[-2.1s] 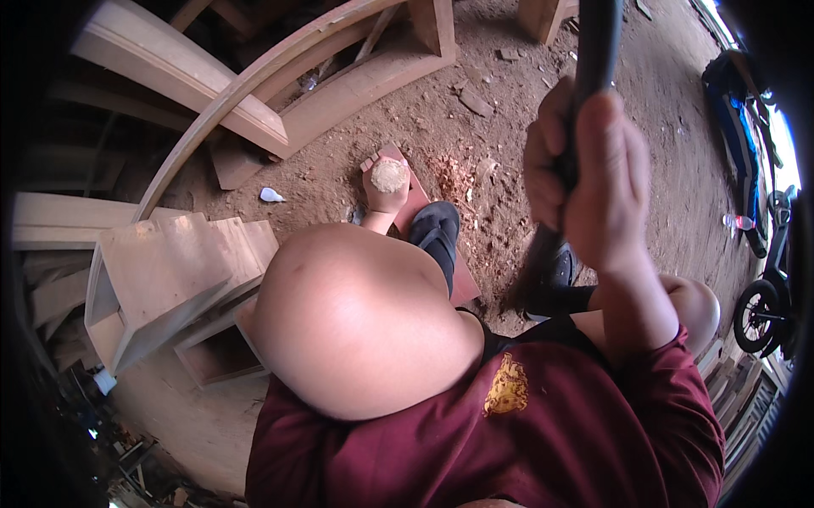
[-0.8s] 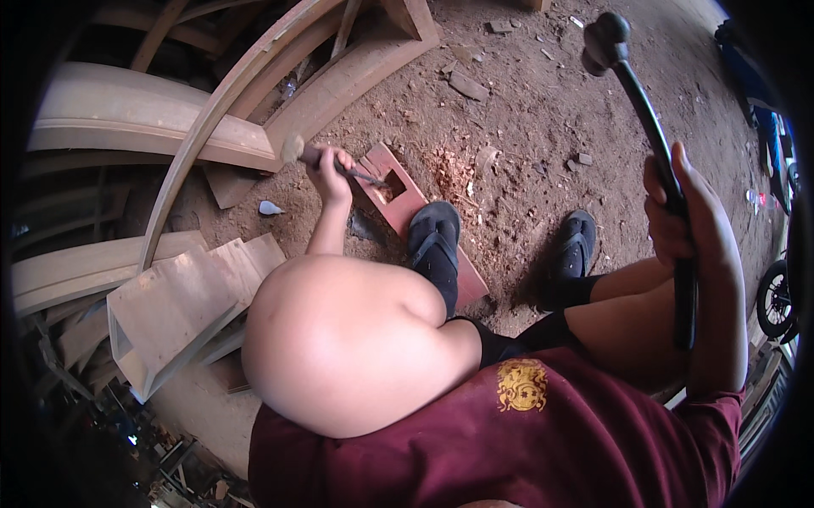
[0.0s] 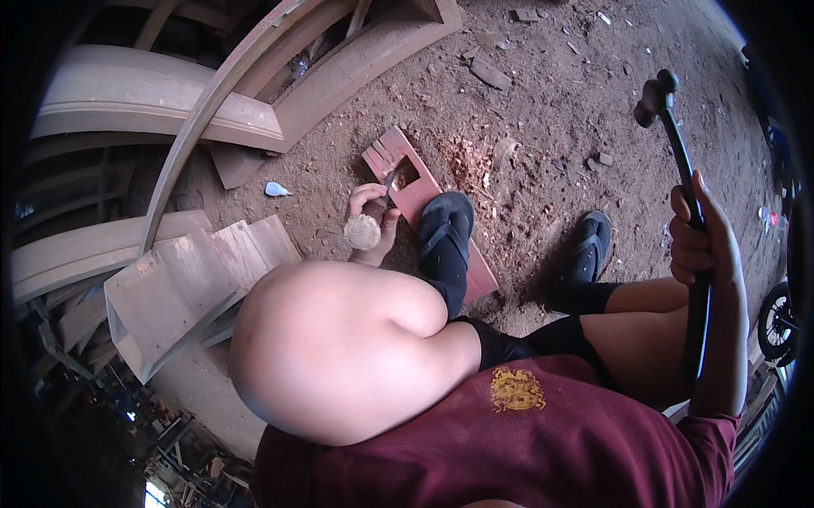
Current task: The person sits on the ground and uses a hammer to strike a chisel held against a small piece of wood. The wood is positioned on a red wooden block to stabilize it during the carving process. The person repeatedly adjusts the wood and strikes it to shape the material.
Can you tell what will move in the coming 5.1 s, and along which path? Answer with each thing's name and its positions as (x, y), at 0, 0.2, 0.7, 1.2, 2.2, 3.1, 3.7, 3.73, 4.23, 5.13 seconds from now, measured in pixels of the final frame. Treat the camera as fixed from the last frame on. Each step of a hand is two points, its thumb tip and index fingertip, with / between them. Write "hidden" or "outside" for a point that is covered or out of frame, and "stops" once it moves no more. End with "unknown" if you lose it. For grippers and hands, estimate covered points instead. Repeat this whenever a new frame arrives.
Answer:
ball-peen hammer with black handle: (689, 197) (692, 205) (672, 210) (606, 177) (475, 184) (527, 178) (630, 239) (630, 239) (458, 240) (485, 184)
chisel with mushroomed wooden handle: (371, 216) (366, 214) (397, 221) (386, 168) (373, 124) (400, 218) (422, 232) (422, 232) (410, 196) (396, 128)
left hand: (399, 207)/(378, 193) (390, 196)/(383, 187) (416, 203)/(411, 199) (414, 161)/(403, 168) (399, 127)/(392, 134) (423, 199)/(412, 200) (439, 212)/(428, 211) (439, 213)/(428, 212) (425, 184)/(416, 168) (423, 131)/(408, 137)
right hand: (698, 171)/(687, 208) (697, 177)/(685, 217) (675, 191)/(667, 238) (605, 228)/(591, 245) (465, 184)/(482, 214) (530, 200)/(517, 246) (637, 277)/(569, 302) (637, 278)/(569, 302) (457, 261)/(477, 254) (478, 175)/(488, 210)

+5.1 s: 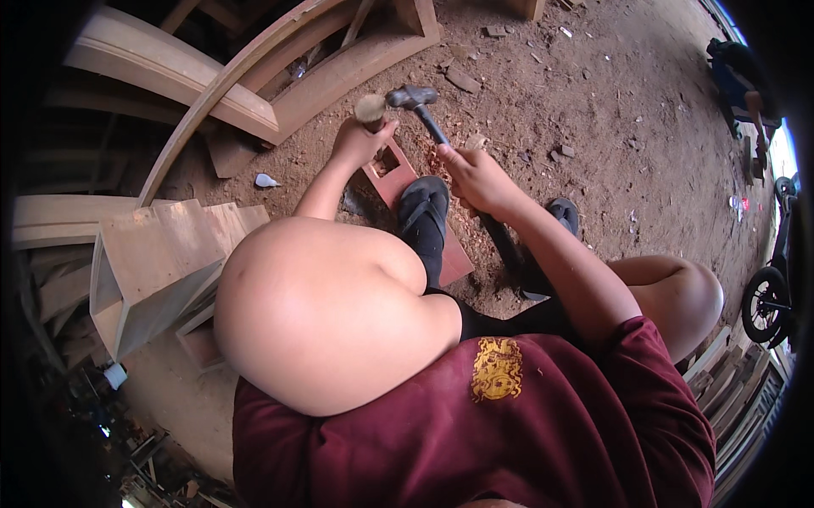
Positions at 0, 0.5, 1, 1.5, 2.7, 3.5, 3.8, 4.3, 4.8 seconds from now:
ball-peen hammer with black handle: (449, 155) (473, 137) (459, 131) (492, 110) (449, 157) (463, 136) (457, 133) (463, 130) (464, 129)
chisel with mushroomed wooden handle: (373, 122) (338, 160) (358, 180) (382, 186) (369, 135) (343, 152) (347, 167) (384, 213) (391, 222)
left hand: (396, 124)/(383, 131) (368, 157)/(363, 158) (383, 169)/(376, 169) (400, 177)/(391, 178) (389, 139)/(381, 137) (372, 150)/(363, 152) (374, 160)/(367, 161) (399, 197)/(393, 195) (404, 202)/(396, 202)
right hand: (443, 145)/(453, 180) (465, 127)/(473, 166) (456, 130)/(468, 177) (500, 128)/(496, 180) (442, 152)/(448, 185) (459, 126)/(468, 160) (454, 127)/(464, 167) (468, 126)/(474, 176) (467, 123)/(475, 174)

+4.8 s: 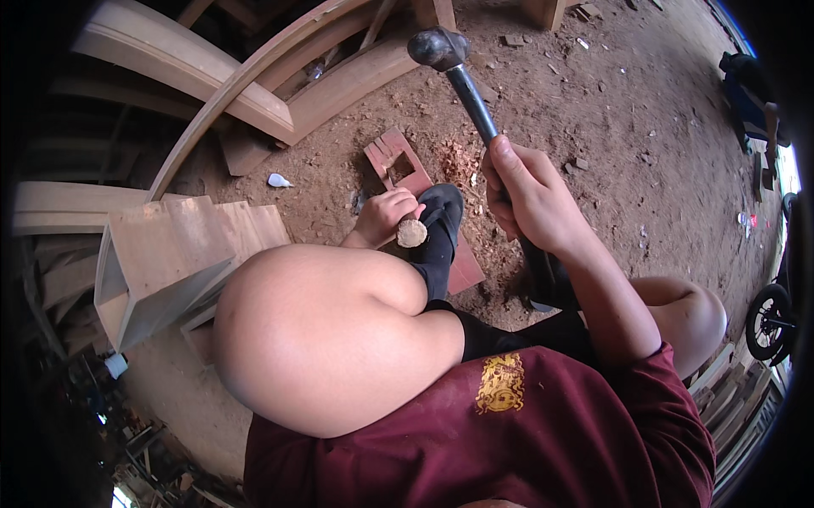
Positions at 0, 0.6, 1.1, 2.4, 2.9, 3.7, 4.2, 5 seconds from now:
ball-peen hammer with black handle: (492, 140) (475, 101) (432, 168) (494, 158) (513, 62) (459, 164) (500, 157) (487, 155)
chisel with mushroomed wooden handle: (408, 226) (374, 161) (388, 153) (358, 151) (374, 156) (378, 147) (378, 186) (343, 154)
left hand: (423, 207)/(415, 206) (397, 157)/(389, 160) (411, 154)/(401, 150) (386, 149)/(379, 150) (398, 155)/(391, 156) (399, 151)/(389, 151) (401, 179)/(395, 177) (363, 138)/(358, 145)
right hand: (496, 134)/(500, 185) (459, 157)/(457, 164) (428, 190)/(437, 190) (491, 155)/(491, 188) (488, 92)/(481, 136) (454, 162)/(469, 196) (496, 142)/(502, 174) (482, 146)/(492, 178)

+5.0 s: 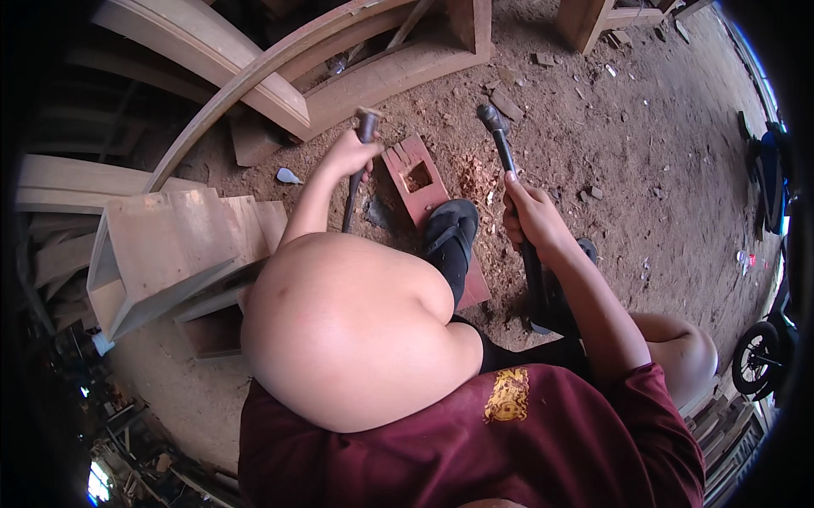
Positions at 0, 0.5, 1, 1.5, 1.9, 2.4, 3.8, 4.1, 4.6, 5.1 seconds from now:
ball-peen hammer with black handle: (513, 182) (514, 187) (510, 187) (510, 185) (511, 186) (506, 181) (511, 179) (512, 175) (510, 160) (438, 174)
chisel with mushroomed wooden handle: (359, 159) (365, 176) (372, 166) (370, 163) (325, 171) (358, 141) (381, 156) (383, 175) (382, 184) (381, 160)
small reddish wood offcut: hidden (398, 154) (400, 154) (398, 165) (353, 157) hidden (352, 139) stops
left hand: (382, 144)/(375, 150) (384, 168)/(377, 175) (389, 162)/(381, 170) (390, 168)/(382, 168) (344, 161)/(340, 162) (384, 124)/(379, 137) (409, 145)/(401, 152) (414, 161)/(400, 159) (409, 167)/(399, 167) (407, 147)/(403, 147)
right hand: (509, 172)/(515, 206) (506, 177)/(513, 205) (500, 177)/(510, 203) (501, 177)/(509, 203) (502, 176)/(510, 203) (497, 173)/(506, 199) (505, 168)/(512, 199) (509, 165)/(511, 197) (509, 153)/(508, 198) (433, 192)/(456, 196)

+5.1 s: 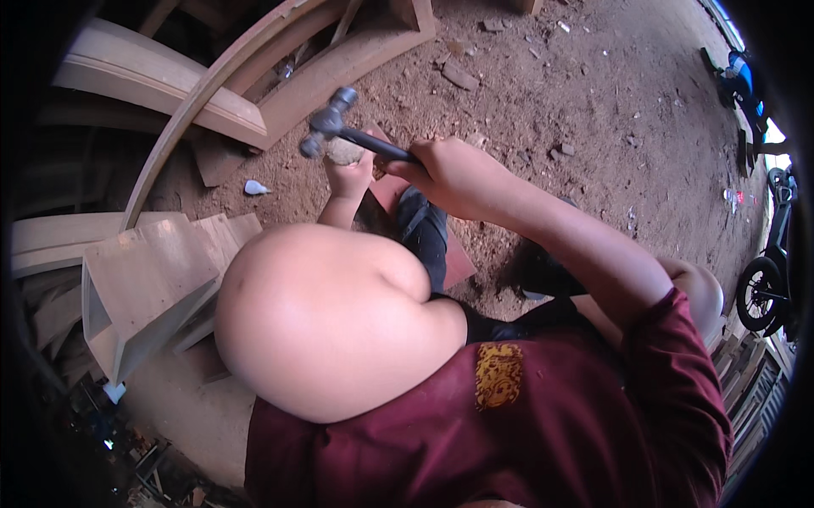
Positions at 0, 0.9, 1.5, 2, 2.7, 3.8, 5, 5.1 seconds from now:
ball-peen hammer with black handle: (398, 154) (393, 158) (479, 125) (505, 63) (400, 142) (450, 90) (485, 52) (491, 28)
chisel with mushroomed wooden handle: (346, 151) (353, 145) (335, 141) (349, 145) (344, 144) (361, 119) (346, 137) (345, 136)
left hand: (370, 134)/(366, 135) (373, 131)/(365, 139) (349, 120)/(345, 128) (366, 127)/(365, 136) (358, 124)/(352, 123) (374, 110)/(373, 118) (364, 118)/(364, 133) (363, 118)/(363, 133)
right hand: (394, 172)/(421, 173) (395, 175)/(417, 176) (473, 119)/(484, 152) outside/(490, 56) (395, 154)/(426, 159) (411, 59)/(424, 75) (486, 57)/(492, 100) (492, 27)/(492, 79)

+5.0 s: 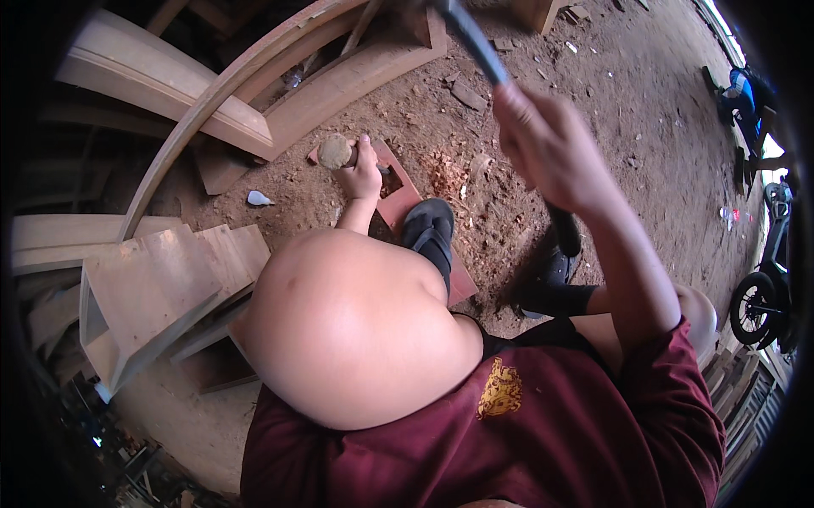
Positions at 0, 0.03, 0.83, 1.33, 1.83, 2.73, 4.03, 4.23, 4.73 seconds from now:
ball-peen hammer with black handle: (501, 83) (514, 61) (415, 152) (506, 173) (637, 200) (624, 189) (614, 192) (589, 155) (432, 146)
chisel with mushroomed wooden handle: (347, 155) (346, 154) (365, 144) (337, 143) (326, 167) (365, 145) (364, 159) (348, 158) (363, 152)
left hand: (366, 137)/(366, 152) (365, 136)/(365, 151) (395, 126)/(391, 132) (361, 123)/(356, 137) (345, 148)/(341, 159) (391, 147)/(383, 156) (381, 154)/(380, 159) (367, 150)/(366, 158) (375, 149)/(373, 155)
right hand: (503, 89)/(505, 132) (517, 62)/(509, 113) (429, 149)/(448, 155) (500, 174)/(512, 199) (637, 196)/(634, 231) (634, 182)/(629, 221) (609, 188)/(607, 219) (585, 158)/(592, 192) (436, 158)/(453, 173)

